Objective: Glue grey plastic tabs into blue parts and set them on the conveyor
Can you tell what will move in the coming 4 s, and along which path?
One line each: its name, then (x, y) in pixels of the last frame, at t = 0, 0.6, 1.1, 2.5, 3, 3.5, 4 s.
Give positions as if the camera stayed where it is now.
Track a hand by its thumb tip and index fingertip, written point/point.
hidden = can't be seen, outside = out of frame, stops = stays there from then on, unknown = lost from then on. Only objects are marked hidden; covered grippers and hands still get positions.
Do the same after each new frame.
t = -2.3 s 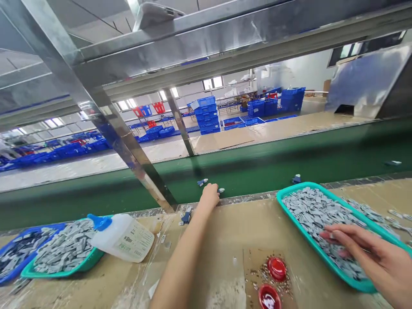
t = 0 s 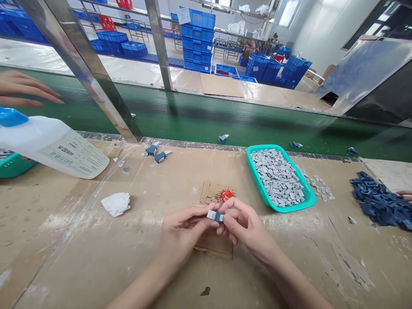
blue part with grey tip: (216, 216) (199, 165) hidden (137, 121) (137, 121) (137, 121) hidden
blue part with grey tip: (223, 138) (223, 138) (223, 138) (197, 198) (204, 208) (207, 210) (219, 216)
small grey plastic tab: hidden hidden hidden (234, 197) (233, 197) (223, 215) hidden
left hand: (214, 219)/(214, 210) (199, 171)/(199, 156) (194, 126)/(192, 116) (204, 204)/(198, 196) (212, 217)/(198, 207) (216, 219)/(207, 206) (224, 228)/(219, 219)
right hand: (222, 215)/(223, 215) (277, 186)/(276, 176) (285, 181)/(281, 181) (235, 197)/(236, 197) (234, 196)/(235, 199) (225, 215)/(227, 219) (220, 224)/(228, 218)

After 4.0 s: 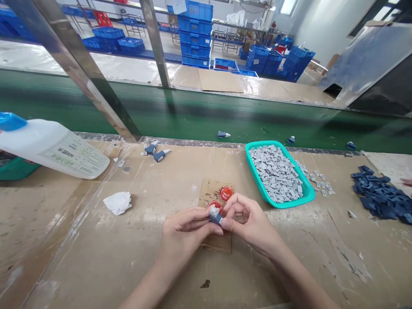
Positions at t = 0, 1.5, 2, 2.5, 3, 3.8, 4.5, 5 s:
blue part with grey tip: (216, 215) (172, 125) stops
blue part with grey tip: (223, 134) (199, 164) (194, 180) (202, 188) (224, 176) (219, 189) (201, 201) (199, 190)
small grey plastic tab: hidden (235, 193) (232, 193) (247, 193) (346, 182) hidden hidden hidden
left hand: (222, 227)/(217, 218) (191, 166)/(188, 154) (202, 186)/(196, 172) (211, 191)/(205, 179) (212, 185)/(199, 174) (206, 188)/(198, 176) (206, 190)/(199, 182) (209, 190)/(202, 184)
right hand: (218, 222)/(226, 216) (235, 195)/(234, 197) (233, 194)/(234, 196) (250, 197)/(249, 198) (348, 186)/(341, 185) (286, 183)/(287, 183) (239, 191)/(238, 193) (232, 190)/(233, 193)

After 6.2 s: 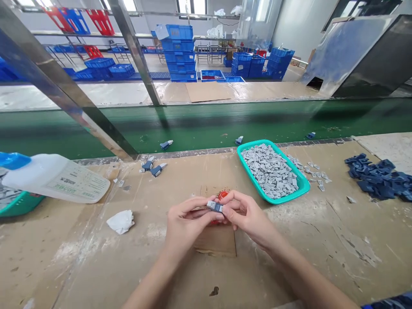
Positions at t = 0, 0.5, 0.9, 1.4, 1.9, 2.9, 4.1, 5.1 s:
blue part with grey tip: (216, 206) (195, 137) (182, 142) (182, 142) (182, 142) (182, 142) hidden hidden
blue part with grey tip: (166, 144) (166, 144) (174, 160) (182, 178) (178, 200) (179, 202) (196, 218) (105, 137)
small grey plastic tab: hidden hidden hidden (248, 196) (250, 199) (229, 195) hidden hidden
left hand: (222, 216)/(220, 204) (187, 146)/(189, 137) (160, 147)/(155, 144) (183, 181)/(182, 169) (181, 204)/(178, 194) (187, 208)/(180, 203) (214, 229)/(211, 216) (153, 151)/(147, 147)
right hand: (220, 207)/(222, 209) (274, 183)/(276, 179) (277, 173)/(275, 178) (251, 189)/(248, 199) (248, 199)/(249, 196) (228, 195)/(232, 199) (208, 221)/(217, 220) unknown

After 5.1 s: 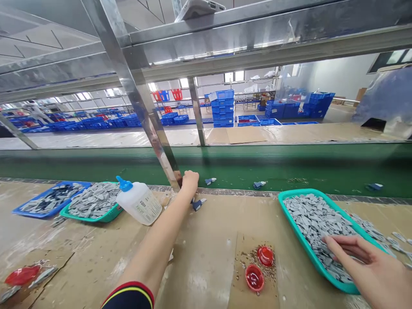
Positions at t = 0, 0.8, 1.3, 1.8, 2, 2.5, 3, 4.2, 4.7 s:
blue part with grey tip: hidden hidden hidden (163, 170) (172, 177) (200, 199) (248, 238) (275, 246) hidden
blue part with grey tip: (259, 184) (259, 184) (259, 184) (259, 184) (222, 178) (237, 203) stops
small grey plastic tab: hidden (308, 234) (298, 243) (297, 243) (290, 248) (278, 246) (284, 248) hidden hidden
left hand: (200, 181)/(196, 177) (173, 155)/(173, 147) (173, 161)/(167, 160) (193, 164)/(185, 160) (222, 175)/(216, 172) (238, 193)/(234, 193) (248, 240)/(244, 226) (276, 260)/(262, 226) (230, 175)/(231, 160)

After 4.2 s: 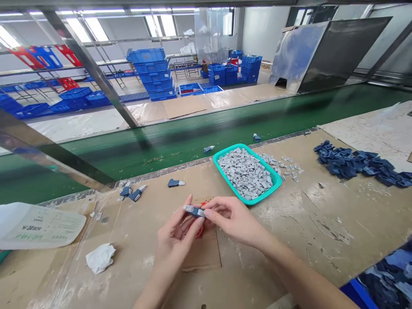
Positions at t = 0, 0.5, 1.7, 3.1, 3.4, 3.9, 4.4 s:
blue part with grey tip: (194, 210) hidden (126, 171) (126, 171) hidden hidden hidden
blue part with grey tip: (209, 149) (209, 149) (171, 218) (203, 228) (185, 206) (172, 156) (154, 162)
blue part with grey tip: (257, 137) (257, 137) (257, 137) (257, 137) (257, 137) (257, 137) (191, 151)
small grey plastic tab: hidden hidden (206, 208) (201, 233) hidden hidden hidden
left hand: (200, 219)/(191, 197) (164, 159)/(162, 142) (173, 221)/(166, 214) (200, 237)/(195, 227) (185, 212)/(178, 192) (173, 156)/(172, 141) (185, 157)/(182, 149)
right hand: (208, 206)/(206, 210) (246, 181)/(245, 182) (203, 208)/(210, 209) (195, 236)/(201, 229) (232, 186)/(230, 183) (247, 177)/(244, 180) (235, 182)/(229, 186)

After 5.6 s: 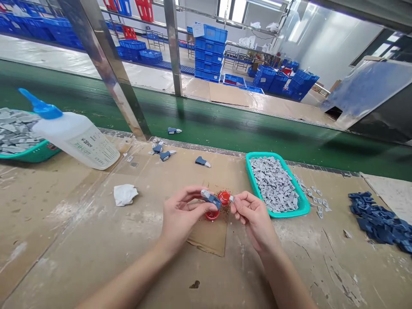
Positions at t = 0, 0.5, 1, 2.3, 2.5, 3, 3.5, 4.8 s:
blue part with grey tip: (202, 161) (202, 161) (202, 161) (197, 161) (198, 178) stops
blue part with grey tip: (211, 199) (219, 207) (242, 198) (209, 133) (209, 133) (192, 132) (203, 166) (212, 149)
small grey plastic tab: hidden hidden hidden (253, 193) (250, 191) (238, 192) (233, 194) hidden
left hand: (214, 204)/(206, 192) (218, 215)/(217, 204) (229, 213)/(228, 190) (197, 165)/(202, 161) (198, 153)/(201, 149) (192, 133)/(191, 134) (197, 173)/(191, 164) (208, 158)/(214, 141)
right hand: (234, 198)/(234, 204) (222, 209)/(226, 209) (236, 204)/(234, 207) (255, 192)/(251, 195) (254, 191)/(251, 191) (239, 191)/(238, 195) (234, 192)/(234, 198) (272, 196)/(275, 192)

